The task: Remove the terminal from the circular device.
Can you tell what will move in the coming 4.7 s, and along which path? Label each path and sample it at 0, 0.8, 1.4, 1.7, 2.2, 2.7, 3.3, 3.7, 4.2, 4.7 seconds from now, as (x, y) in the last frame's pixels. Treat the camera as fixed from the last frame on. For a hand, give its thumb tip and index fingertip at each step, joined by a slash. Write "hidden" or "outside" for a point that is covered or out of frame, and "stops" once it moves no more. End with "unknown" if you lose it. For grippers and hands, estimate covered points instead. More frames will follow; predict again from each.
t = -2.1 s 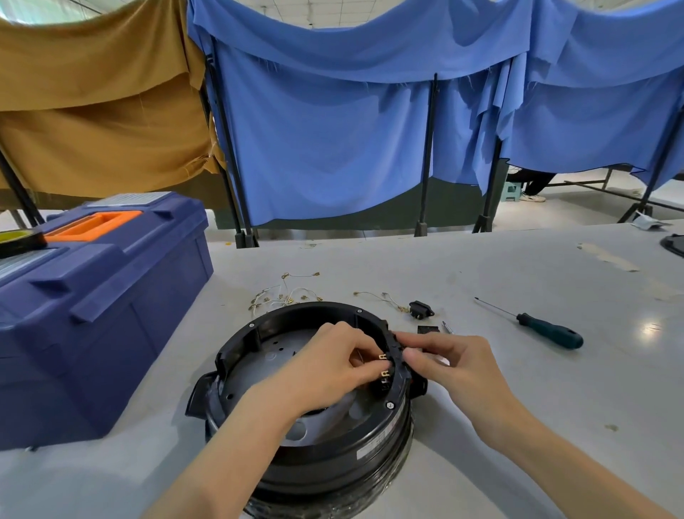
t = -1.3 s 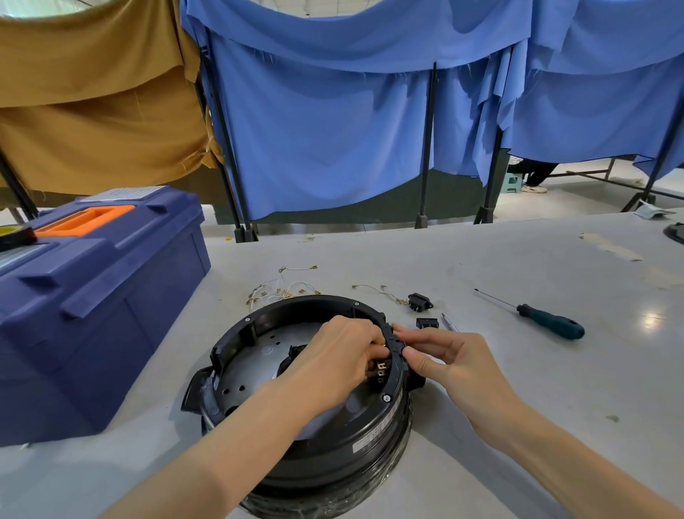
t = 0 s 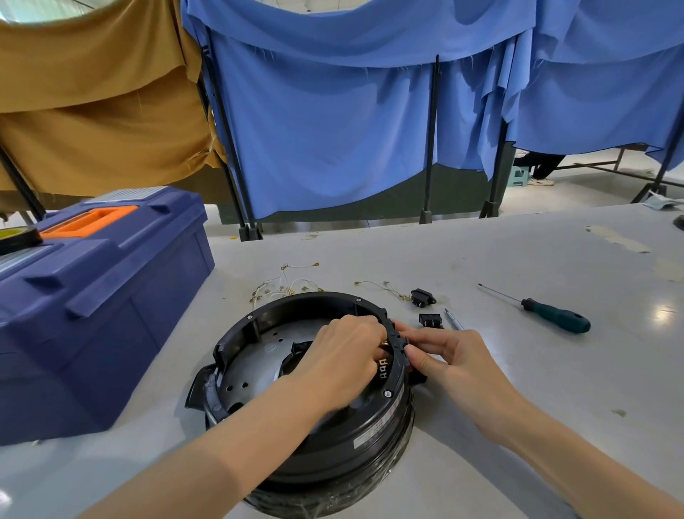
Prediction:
black and red terminal switch: (400, 341) (412, 339) (449, 291) (430, 309) (427, 315) stops
black and red terminal switch: (383, 368) (383, 368) (383, 368) (383, 368) (383, 368) (387, 362) (391, 348) (392, 344) (393, 341) (400, 342)
left hand: (378, 339)/(378, 346) (380, 338)/(394, 350) (381, 340)/(388, 350) (380, 338)/(387, 350) (382, 340)/(387, 350) (370, 364)/(384, 352) (387, 347)/(383, 359) (385, 340)/(385, 348) (387, 340)/(384, 350) (383, 342)/(377, 353)
right hand: (400, 348)/(387, 339) (402, 345)/(388, 334) (442, 300)/(447, 294) (435, 313)/(424, 304) (455, 298)/(439, 294) (393, 331)/(386, 331) (403, 347)/(398, 331) (401, 349)/(398, 338) (400, 350)/(396, 330) (402, 353)/(399, 327)

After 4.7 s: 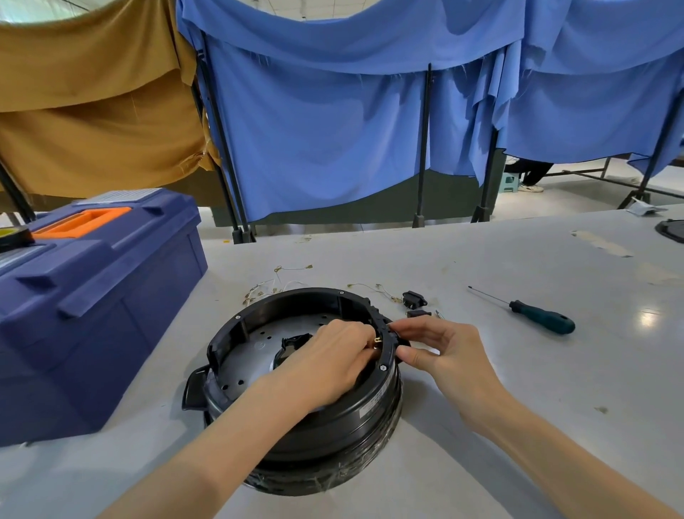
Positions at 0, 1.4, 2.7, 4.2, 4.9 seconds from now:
round black appliance housing: (301, 385) (301, 385) (300, 384) (302, 382) (315, 347)
black and red terminal switch: (391, 342) (426, 294) (413, 304) hidden hidden
left hand: (374, 342)/(369, 353) (373, 338)/(378, 342) (372, 336)/(377, 342) (376, 331)/(367, 364) (418, 279)/(357, 308)
right hand: (393, 353)/(390, 327) (426, 297)/(416, 281) (404, 315)/(401, 295) (378, 329)/(365, 330) (419, 309)/(401, 300)

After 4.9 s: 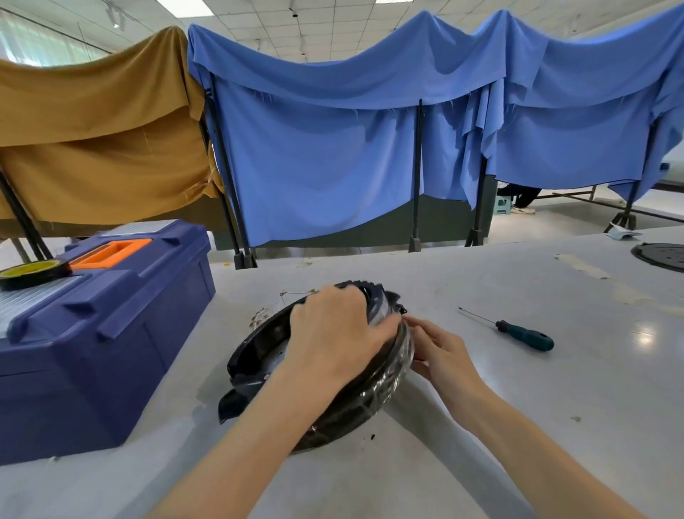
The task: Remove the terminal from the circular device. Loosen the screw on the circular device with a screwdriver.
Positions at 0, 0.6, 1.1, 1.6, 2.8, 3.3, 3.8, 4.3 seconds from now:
round black appliance housing: (318, 364) (347, 318) (332, 377) (336, 412) (328, 418) (327, 419) (323, 424) (317, 432)
teal-handled screwdriver: (513, 331) (513, 331) (513, 331) (513, 331) (513, 331) (497, 338) (432, 304) (407, 276)
left hand: (407, 303)/(356, 328) (304, 218)/(300, 250) (235, 238)/(251, 268) (308, 323)/(300, 310) (346, 337)/(341, 311) (344, 338)/(337, 315) (336, 342)/(320, 321) (337, 340)/(327, 323)
right hand: (412, 329)/(395, 321) (400, 356)/(395, 321) (419, 354)/(397, 335) (401, 339)/(392, 339) (473, 327)/(463, 319) (500, 347)/(492, 346) (421, 302)/(431, 296) (411, 253)/(416, 258)

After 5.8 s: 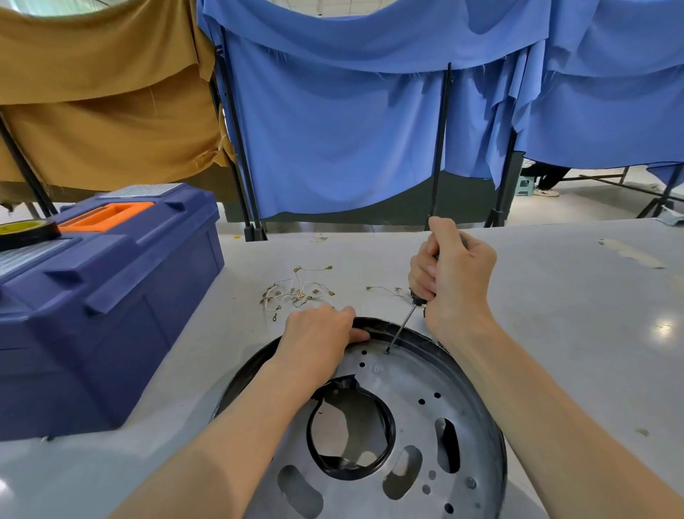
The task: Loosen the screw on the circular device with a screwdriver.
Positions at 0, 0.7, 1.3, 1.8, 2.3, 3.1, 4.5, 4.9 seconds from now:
teal-handled screwdriver: (418, 299) (413, 295) (407, 289) (394, 289) (388, 282) (397, 289) (401, 282) (399, 281)
left hand: (369, 323)/(342, 324) (377, 326)/(348, 326) (407, 304)/(406, 293) (414, 289)/(403, 294) (397, 278)/(402, 285) (416, 288)/(399, 291) (402, 278)/(415, 283) (406, 274)/(417, 276)
right hand: (426, 230)/(438, 261) (395, 224)/(418, 263) (376, 231)/(392, 268) (364, 233)/(393, 231) (378, 239)/(364, 226) (373, 254)/(372, 230) (388, 245)/(378, 235) (400, 256)/(376, 237)

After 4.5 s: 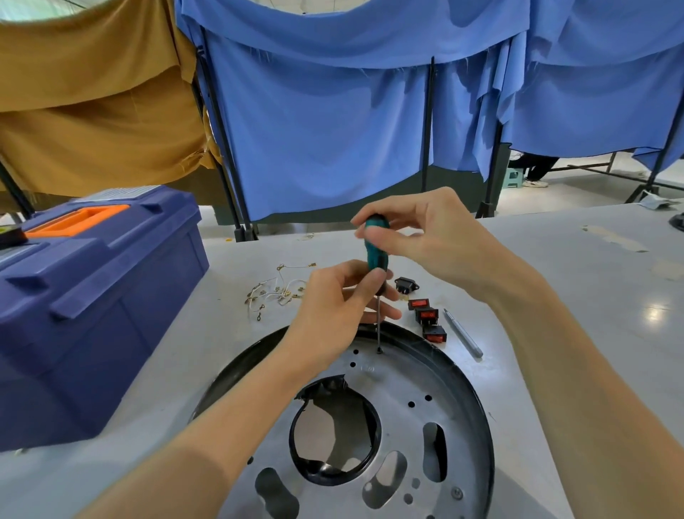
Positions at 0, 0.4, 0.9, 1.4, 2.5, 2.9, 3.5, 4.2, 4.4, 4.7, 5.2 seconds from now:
left hand: (378, 270)/(392, 275) (382, 265)/(394, 267) (372, 269)/(385, 276) (377, 272)/(389, 284) (399, 277)/(377, 282) (383, 266)/(381, 275) (383, 268)/(389, 282) (385, 265)/(383, 277) (397, 276)/(380, 283) (388, 270)/(386, 278) (397, 271)/(384, 278)
right hand: (361, 237)/(351, 227) (375, 247)/(349, 229) (364, 239)/(352, 224) (354, 240)/(353, 227) (367, 247)/(347, 214) (363, 242)/(350, 214) (371, 244)/(351, 227) (368, 241)/(349, 214) (352, 244)/(348, 233) (370, 239)/(351, 221) (353, 251)/(342, 230)

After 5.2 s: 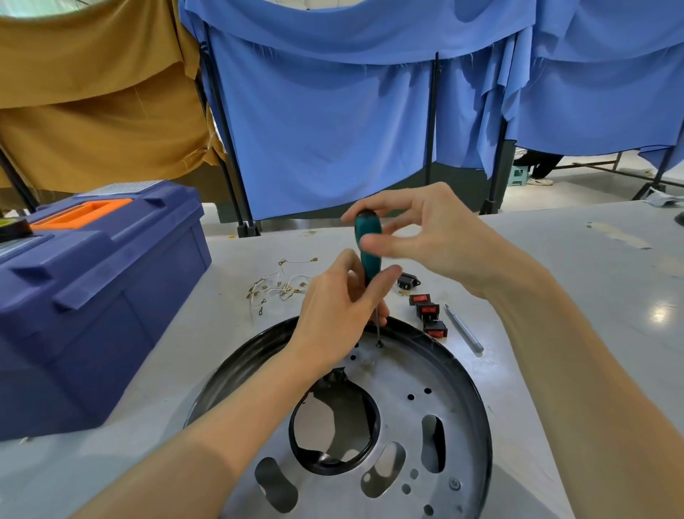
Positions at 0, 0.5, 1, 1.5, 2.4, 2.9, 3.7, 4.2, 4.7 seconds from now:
left hand: (398, 264)/(385, 271) (394, 264)/(382, 275) (387, 260)/(383, 274) (372, 263)/(387, 271) (395, 267)/(381, 277) (383, 261)/(389, 269) (382, 264)/(390, 265) (388, 271)/(388, 264) (401, 280)/(381, 259)
right hand: (354, 243)/(343, 223) (352, 233)/(348, 220) (361, 237)/(352, 209) (381, 236)/(362, 207) (358, 235)/(352, 220) (363, 234)/(359, 214) (364, 234)/(359, 205) (375, 235)/(358, 214) (356, 237)/(351, 220)

